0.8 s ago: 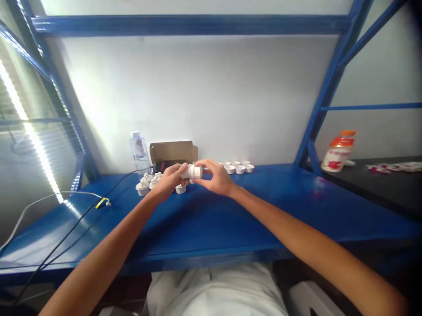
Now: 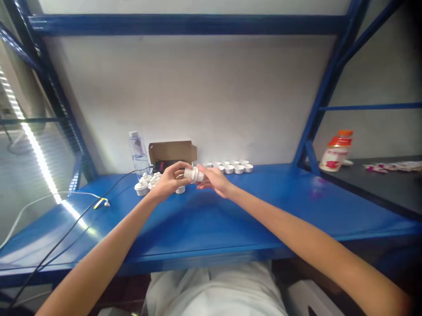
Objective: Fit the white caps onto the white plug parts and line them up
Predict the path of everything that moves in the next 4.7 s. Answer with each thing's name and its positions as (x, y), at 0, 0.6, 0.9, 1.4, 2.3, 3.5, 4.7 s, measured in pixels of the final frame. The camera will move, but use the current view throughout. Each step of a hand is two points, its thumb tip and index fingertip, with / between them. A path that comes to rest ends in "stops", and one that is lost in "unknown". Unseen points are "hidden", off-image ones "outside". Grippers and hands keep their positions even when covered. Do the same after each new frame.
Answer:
white plug part: (189, 175) (191, 173) (190, 176) (194, 175) (197, 168) stops
white cap: (199, 176) (199, 174) (198, 177) (203, 175) (197, 161) stops
white plug part: hidden hidden hidden hidden (191, 178) (199, 185) (195, 172)
white cap: hidden hidden hidden hidden hidden (200, 178) (205, 171)
left hand: (194, 179)/(193, 170) (193, 174)/(187, 162) (193, 172)/(189, 163) (195, 185)/(196, 165) (185, 184)/(186, 181) (203, 189)/(201, 171) (200, 172)/(201, 170)
right hand: (197, 166)/(194, 176) (199, 165)/(195, 172) (197, 167)/(193, 173) (200, 167)/(200, 173) (202, 167)/(197, 159) (201, 181)/(198, 175) (202, 176)/(203, 168)

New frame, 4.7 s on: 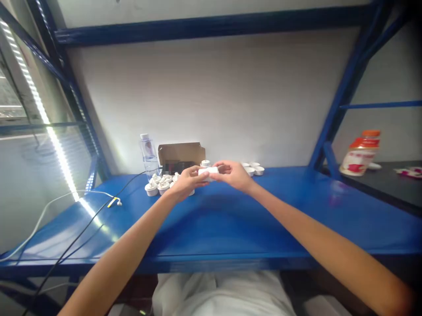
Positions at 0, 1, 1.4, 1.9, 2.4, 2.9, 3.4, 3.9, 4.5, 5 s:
white plug part: (204, 174) (204, 172) (203, 173) (204, 170) (205, 171) (206, 170) (208, 173) (216, 181) (208, 172) (208, 172)
white cap: (214, 172) (214, 170) (213, 173) (214, 169) (215, 170) (214, 171) (216, 173) (216, 174) (207, 166) (207, 166)
white plug part: (191, 190) (191, 190) (191, 190) (191, 190) (191, 190) (191, 190) (191, 190) (191, 190) (193, 188) (200, 189)
left hand: (209, 173)/(210, 172) (206, 167)/(207, 173) (208, 170)/(207, 172) (209, 172)/(208, 169) (211, 173)/(209, 170) (211, 173)/(208, 166) (212, 171)/(208, 173) (201, 177)/(198, 175) (193, 190)/(201, 181) (202, 193)/(205, 182)
right hand: (211, 178)/(211, 169) (209, 178)/(210, 168) (210, 180)/(209, 169) (209, 177)/(211, 167) (212, 170)/(212, 168) (214, 164)/(212, 169) (214, 166)/(211, 172) (214, 177)/(216, 171) (225, 175)/(221, 166) (215, 178)/(215, 180)

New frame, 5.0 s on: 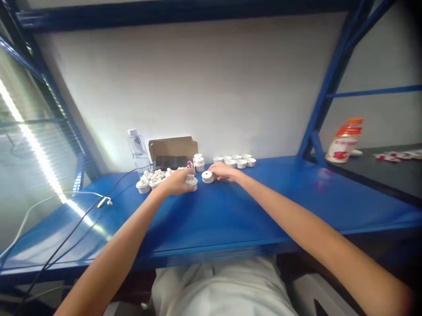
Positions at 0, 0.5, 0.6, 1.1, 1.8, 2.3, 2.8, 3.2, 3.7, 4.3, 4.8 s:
white plug part: (191, 183) (194, 182) (196, 184) (188, 169) (187, 166) (185, 165) (186, 166) (188, 162) (190, 166) (216, 174) (207, 163)
white cap: (208, 176) (199, 164) (195, 175) (197, 165) (196, 164) (195, 163) (198, 164) (199, 162) (200, 165) (216, 166) (207, 157)
left hand: (195, 188)/(198, 177) (199, 190)/(197, 174) (201, 190)/(197, 174) (194, 164)/(195, 169) (190, 157)/(192, 168) (190, 156)/(192, 168) (193, 162)/(194, 164) (195, 163)/(194, 156) (200, 170)/(190, 147) (191, 172)/(188, 166) (187, 178)/(187, 169)
right hand: (208, 172)/(208, 174) (199, 172)/(198, 163) (197, 179)/(194, 170) (200, 174)/(199, 161) (197, 173)/(195, 161) (195, 171)/(195, 157) (198, 166)/(197, 157) (200, 159)/(200, 158) (201, 160)/(201, 161) (216, 168)/(218, 162) (215, 166)/(207, 155)

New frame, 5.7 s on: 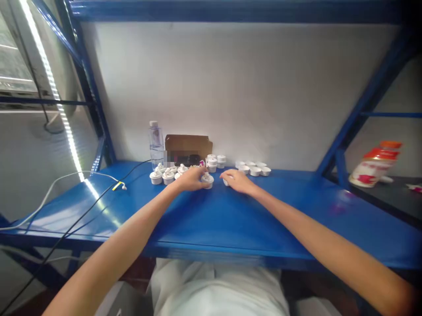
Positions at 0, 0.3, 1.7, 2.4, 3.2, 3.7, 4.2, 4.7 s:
white plug part: (207, 181) (208, 181) (208, 171) (209, 170) (209, 167) (211, 166) (213, 167) (212, 171)
white cap: (227, 180) (229, 179) (218, 171) (220, 172) (221, 168) (222, 167) (222, 168) (222, 173)
left hand: (209, 186)/(209, 174) (211, 187)/(209, 177) (214, 168)/(213, 171) (213, 161)/(213, 173) (213, 160)/(211, 171) (215, 166)/(216, 166) (214, 164)/(212, 165) (217, 179)/(215, 168)
right hand: (221, 175)/(219, 178) (228, 170)/(223, 175) (215, 176)/(217, 168) (217, 180)/(216, 167) (217, 176)/(214, 160) (217, 174)/(216, 161) (218, 167)/(216, 167) (218, 166)/(217, 171)

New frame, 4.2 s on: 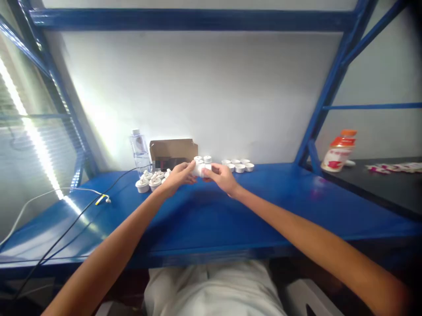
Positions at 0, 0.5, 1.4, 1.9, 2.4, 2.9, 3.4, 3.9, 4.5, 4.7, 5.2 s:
white plug part: (199, 170) (199, 174) (209, 170) stops
white plug part: hidden hidden (180, 185) (183, 184) (196, 185) (194, 175) (193, 172) (195, 174) (195, 172) (192, 184) (188, 182)
white cap: hidden hidden hidden (214, 180) (199, 170) (203, 175) (202, 172) (205, 175) (205, 173) (203, 174) (195, 180)
left hand: (199, 167)/(198, 168) (204, 182)/(201, 171) (180, 185)/(187, 175) (185, 188)/(188, 177) (201, 193)/(200, 177) (198, 172)/(197, 174) (196, 166)/(197, 174) (201, 180)/(200, 170) (200, 173)/(198, 166) (200, 167)/(201, 174) (192, 163)/(192, 176)
right hand: (203, 170)/(202, 170) (204, 169)/(203, 174) (224, 171)/(219, 161) (217, 179)/(212, 178) (200, 177)/(201, 169) (203, 183)/(202, 170) (200, 180)/(199, 168) (202, 171)/(201, 175) (203, 168)/(202, 170) (201, 173)/(201, 169) (195, 188)/(189, 176)

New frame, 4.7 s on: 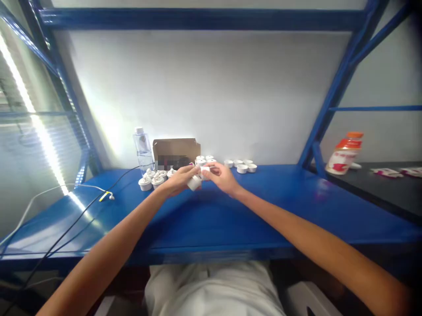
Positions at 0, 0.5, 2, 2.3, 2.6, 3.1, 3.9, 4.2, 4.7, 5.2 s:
white plug part: (194, 183) (190, 181) (192, 168) (194, 167) (198, 168) (210, 173) (215, 156) stops
white cap: (205, 173) (197, 179) (199, 165) (203, 170) (207, 169) (217, 169) (215, 151) stops
white plug part: hidden (172, 175) (172, 175) (172, 175) (172, 175) (172, 175) (173, 176) (185, 179) (198, 185) (196, 173)
white cap: hidden (228, 164) (228, 164) (228, 164) (228, 164) (228, 164) (222, 166) (217, 181) (200, 178) (206, 175)
left hand: (203, 166)/(203, 174) (194, 162)/(194, 175) (194, 167)/(193, 176) (201, 172)/(200, 167) (204, 172)/(200, 166) (203, 180)/(201, 167) (174, 176)/(175, 171) (188, 181)/(190, 170) (201, 188)/(199, 177) (199, 169)/(196, 170)
right hand: (203, 172)/(203, 169) (197, 187)/(192, 175) (199, 179)/(197, 172) (204, 166)/(199, 182) (206, 164)/(204, 179) (212, 169)/(215, 174) (223, 167)/(222, 163) (221, 172)/(221, 176) (201, 180)/(196, 173) (204, 174)/(205, 172)

